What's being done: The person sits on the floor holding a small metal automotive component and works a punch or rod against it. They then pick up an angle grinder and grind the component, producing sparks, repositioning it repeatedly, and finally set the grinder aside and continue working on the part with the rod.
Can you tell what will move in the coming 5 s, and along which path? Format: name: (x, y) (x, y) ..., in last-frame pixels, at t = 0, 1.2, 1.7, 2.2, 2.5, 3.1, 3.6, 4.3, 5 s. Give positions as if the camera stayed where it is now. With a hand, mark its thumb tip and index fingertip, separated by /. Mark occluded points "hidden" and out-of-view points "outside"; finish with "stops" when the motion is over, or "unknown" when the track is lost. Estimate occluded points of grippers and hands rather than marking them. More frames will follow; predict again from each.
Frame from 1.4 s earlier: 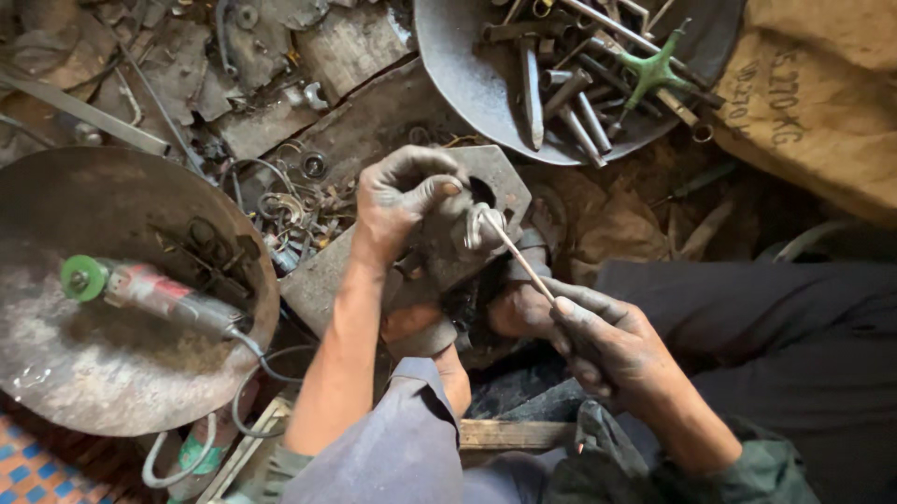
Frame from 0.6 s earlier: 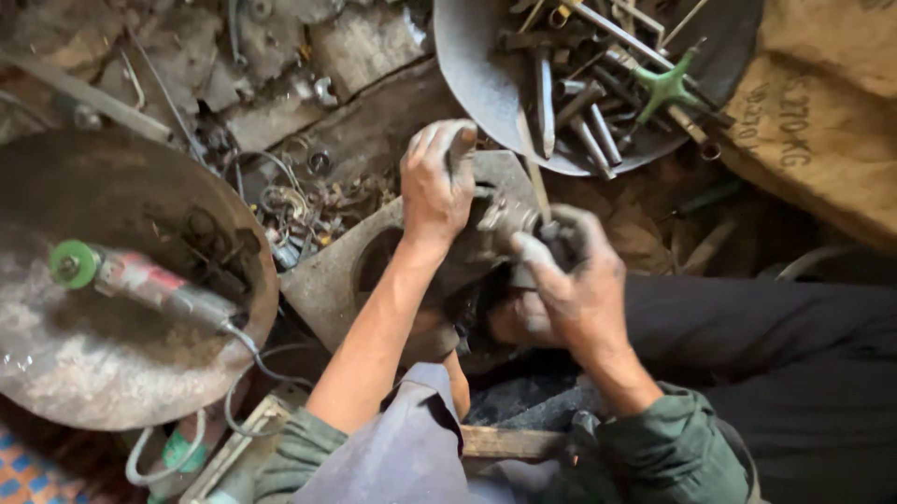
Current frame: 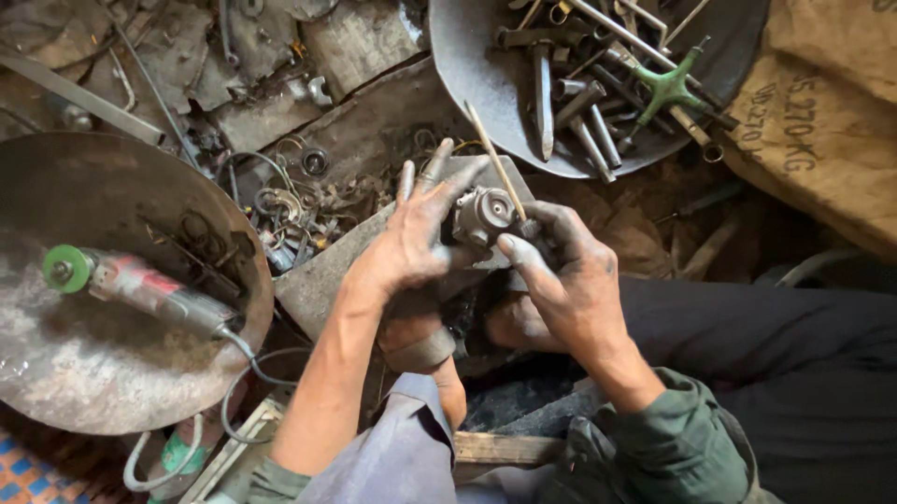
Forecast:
long screwdriver with dark handle: (521, 217) (629, 292) (648, 253) (610, 274) (600, 281) (572, 276) (588, 318) (580, 314) (569, 323)
small cylindrical metal automotive part: (484, 218) (503, 218) (508, 221) (509, 235) (501, 223) (494, 228) (501, 242) (479, 219) (490, 228)
left hand: (475, 258)/(481, 162) (503, 257)/(488, 182) (527, 245)/(491, 173) (535, 280)/(479, 156) (512, 273)/(507, 188) (518, 255)/(486, 160) (534, 284)/(499, 198) (523, 249)/(479, 170) (527, 246)/(481, 167)
right hand: (511, 241)/(524, 208) (642, 326)/(654, 283) (630, 287)/(650, 257) (605, 301)/(612, 274) (599, 308)/(607, 279) (563, 304)/(569, 279) (593, 346)/(587, 316) (591, 342)/(585, 301) (581, 342)/(566, 307)

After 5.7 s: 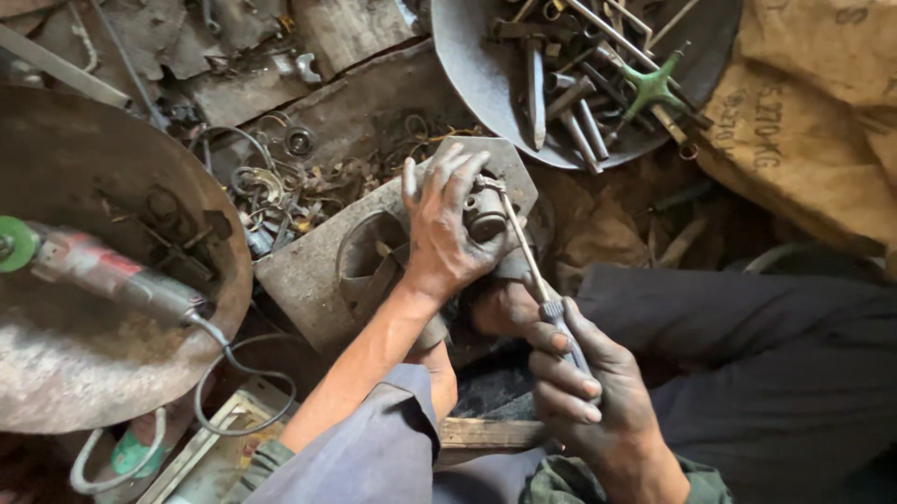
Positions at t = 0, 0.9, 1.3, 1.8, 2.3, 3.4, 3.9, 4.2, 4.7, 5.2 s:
long screwdriver with dark handle: (545, 297) (559, 308) (571, 283) (572, 263) (629, 258) (527, 226) (507, 224) (494, 239) (497, 235) (496, 231)
small cylindrical metal automotive part: (484, 210) (494, 218) (499, 202) (498, 193) (492, 192) (472, 241) (474, 249) (470, 235) (465, 253) (461, 231)
small angular metal plate with a hole: (486, 178) (486, 178) (486, 178) (486, 178) (486, 178) (475, 238) (467, 227) (462, 236) stops
left hand: (516, 223)/(483, 154) (519, 236)/(497, 168) (519, 217)/(492, 149) (519, 209)/(493, 146) (530, 216)/(487, 144) (483, 245)/(461, 171) (500, 276)/(495, 184) (496, 242)/(491, 193) (478, 293)/(465, 209) (470, 264)/(470, 199)
right hand: (572, 303)/(553, 325) (572, 311)/(549, 284) (581, 286)/(562, 256) (590, 270)/(574, 257) (585, 275)/(590, 266) (506, 234)/(527, 236) (490, 227)/(504, 231) (478, 246)/(498, 240) stops

